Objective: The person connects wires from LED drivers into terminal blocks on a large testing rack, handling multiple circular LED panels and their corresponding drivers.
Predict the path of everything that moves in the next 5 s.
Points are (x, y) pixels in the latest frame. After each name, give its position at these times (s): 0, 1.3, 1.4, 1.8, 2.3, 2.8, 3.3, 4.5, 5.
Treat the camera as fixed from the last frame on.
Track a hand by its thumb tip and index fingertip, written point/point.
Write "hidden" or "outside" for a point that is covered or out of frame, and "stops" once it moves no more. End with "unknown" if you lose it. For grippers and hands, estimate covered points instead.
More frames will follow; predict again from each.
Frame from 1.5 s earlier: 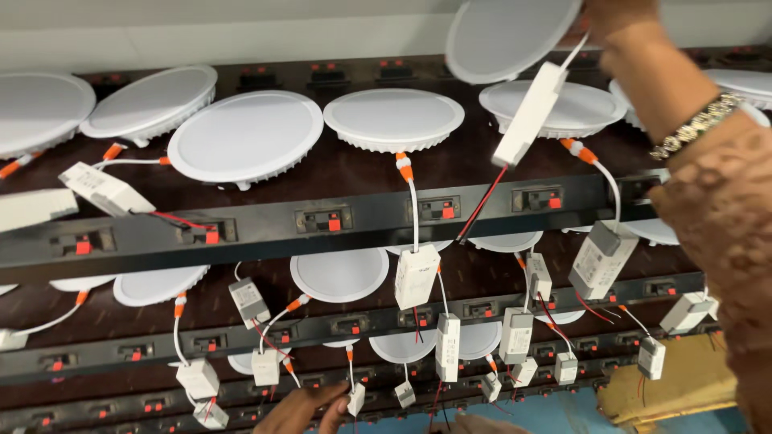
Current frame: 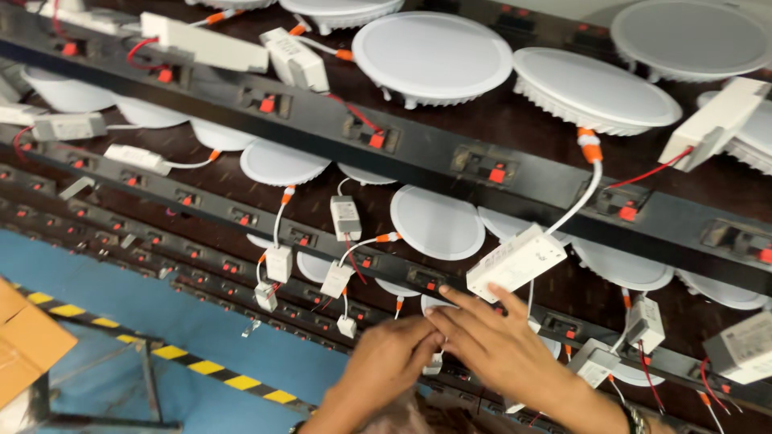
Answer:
round white LED panel: (596, 90) (591, 56) (581, 56) stops
white LED driver with wires: (516, 262) (622, 157) (606, 144) (596, 168) (596, 176) (619, 121) (622, 126) (617, 122) (606, 117)
left hand: (436, 339)/(434, 337) (553, 54)/(583, 31) (562, 45)/(574, 6) (508, 165)/(503, 140) (471, 194)/(467, 177) (487, 213)/(495, 174) (473, 200)/(493, 177) (446, 201)/(472, 176) (442, 207)/(473, 180)
right hand: (445, 347)/(433, 311) (673, 156)/(672, 151) (629, 154)/(634, 151) (547, 159)/(557, 149) (536, 171)/(547, 164) (529, 179)/(547, 182) (524, 187)/(538, 187) (497, 180)/(509, 177) (502, 175)/(514, 178)

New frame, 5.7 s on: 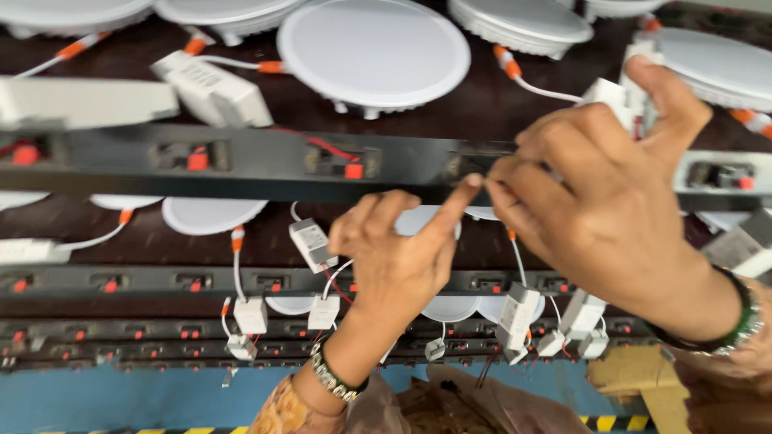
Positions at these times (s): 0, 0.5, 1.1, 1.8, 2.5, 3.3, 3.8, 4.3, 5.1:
white LED driver with wires: (641, 84) (641, 84) (641, 84) (685, 85) (685, 86) (686, 89) (686, 95) (682, 92) (679, 93)
white LED driver with wires: (607, 101) (611, 125) stops
left hand: (441, 222)/(471, 191) (563, 304)/(578, 281) (563, 98)/(537, 85) (736, 109)/(701, 104) (644, 237)/(640, 212) (687, 203)/(675, 185) (695, 198)/(687, 186) (623, 235)/(624, 207) (588, 211)/(622, 192)
right hand: (495, 186)/(510, 177) (671, 217)/(687, 213) outside (767, 158)/outside (709, 190)/(729, 173) (694, 188)/(716, 170) (680, 188)/(707, 170) (676, 175)/(709, 172) (654, 170)/(686, 170)

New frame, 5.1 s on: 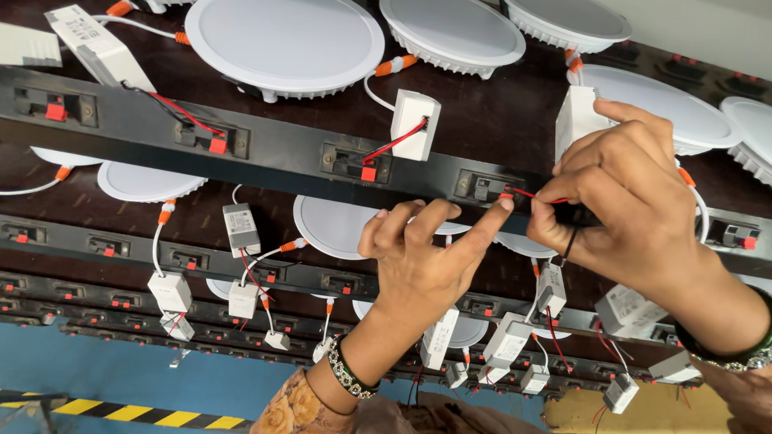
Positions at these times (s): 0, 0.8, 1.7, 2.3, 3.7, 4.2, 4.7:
white LED driver with wires: (579, 122) (585, 136) (548, 122) (556, 142) stops
white and grey LED driver: (631, 309) (631, 309) (631, 309) (631, 309) (737, 334) outside outside
left hand: (481, 228)/(505, 211) (476, 239)/(479, 206) (466, 233)/(481, 208) (497, 329)/(504, 305) (602, 432)/(603, 419) unknown
right hand: (535, 193)/(555, 195) (585, 218)/(585, 203) (503, 203)/(521, 192) (733, 236)/(731, 204) outside/(687, 410) unknown

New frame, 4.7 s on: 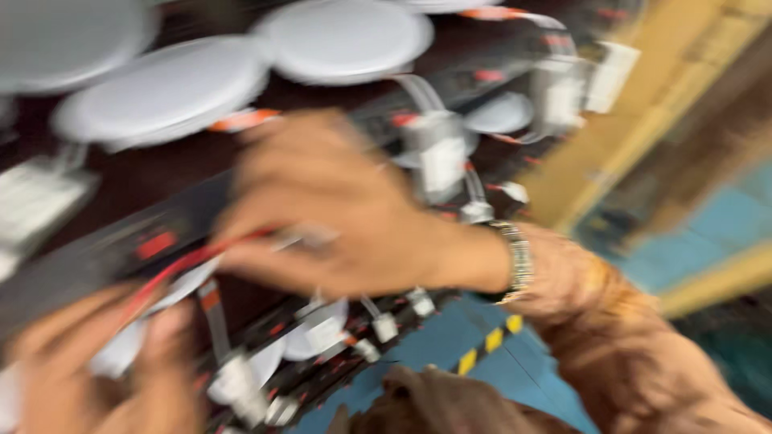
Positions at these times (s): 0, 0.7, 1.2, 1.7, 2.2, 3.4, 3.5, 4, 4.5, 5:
white and grey LED driver: (308, 237) (191, 217) (197, 255) (185, 288) (148, 304) (119, 254) (116, 249) (184, 233) (182, 253) (180, 229)
right hand: (250, 254)/(253, 240) (182, 200)/(167, 187) (200, 221)/(191, 217) (189, 241)/(190, 238) (162, 251)/(153, 252) (155, 263)/(143, 264) (162, 287)/(144, 281) (183, 308)/(160, 301) (164, 222)/(167, 210) (187, 234)/(208, 228)

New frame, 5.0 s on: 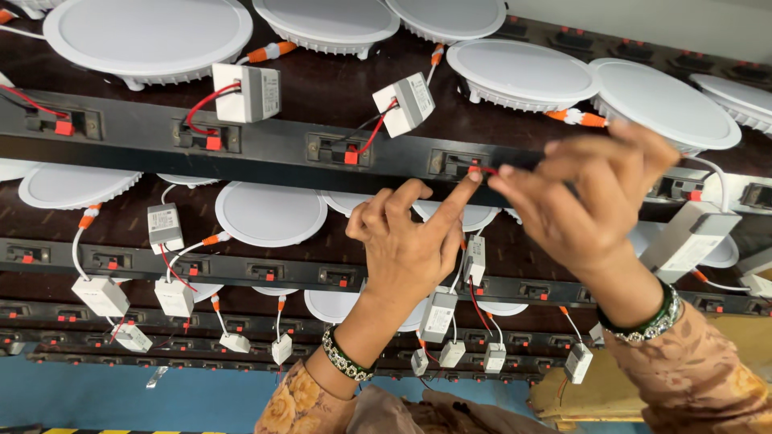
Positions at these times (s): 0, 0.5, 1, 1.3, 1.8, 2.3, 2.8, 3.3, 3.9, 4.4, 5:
white and grey LED driver: (593, 176) (590, 163) (540, 168) hidden hidden hidden hidden hidden (544, 162) (569, 179) (604, 202)
left hand: (452, 212)/(473, 182) (445, 215)/(473, 184) (445, 211)/(473, 183) (444, 211)/(473, 182) (442, 209)/(474, 180) (441, 207)/(472, 180) (441, 207)/(472, 180) (443, 209)/(472, 182) (442, 207)/(473, 180) (445, 214)/(474, 181) (573, 257)/(622, 209)
right hand: (500, 179)/(525, 184) (504, 189)/(506, 188) (495, 183)/(512, 191) (495, 179)/(519, 186) (502, 173)/(524, 179) (501, 173)/(523, 181) (502, 168)/(519, 172) (503, 173)/(521, 181) (501, 174)/(522, 186) (492, 176)/(509, 183) (512, 334)/(545, 324)

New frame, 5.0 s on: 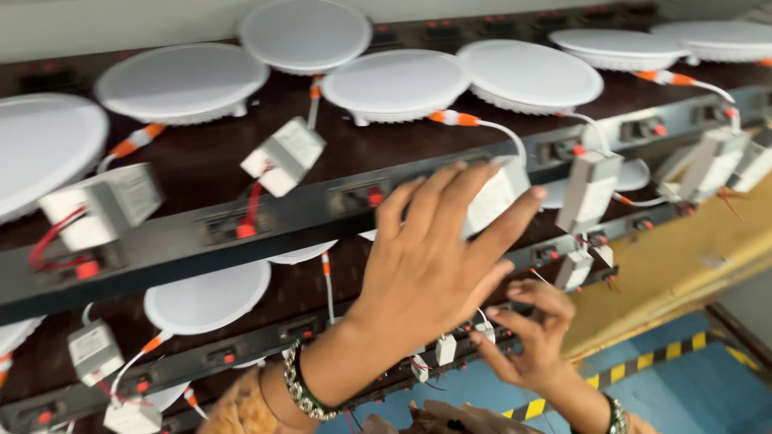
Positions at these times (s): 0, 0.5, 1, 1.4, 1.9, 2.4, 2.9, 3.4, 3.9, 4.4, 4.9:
white and grey LED driver: (495, 195) (414, 144) (423, 143) stops
white and grey LED driver: (589, 190) (589, 190) (589, 190) (589, 190) (607, 191) (575, 211) (572, 205) (543, 159) (559, 211) (672, 79) (610, 96)
round white LED panel: (530, 75) (530, 75) (530, 75) (530, 75) (530, 75) (530, 75) (530, 75) (530, 75) (530, 75) (561, 76) (568, 42)
left hand: (487, 253)/(507, 200) (401, 142)/(391, 128) (546, 179)/(539, 173) (567, 262)/(576, 239) (612, 262)/(620, 248) (552, 227)/(554, 209) (532, 205)/(528, 186) (574, 228)/(551, 194) (551, 200)/(530, 193) (538, 100)/(547, 74) (550, 6)/outside
right hand: (475, 329)/(497, 311) (524, 345)/(533, 320) (606, 350)/(601, 341) (619, 371)/(611, 363) (691, 256)/(680, 248) (566, 203)/(521, 192) (569, 197)/(555, 185) (537, 133)/(535, 128) (571, 195)/(559, 189) outside (645, 74)/(638, 73)

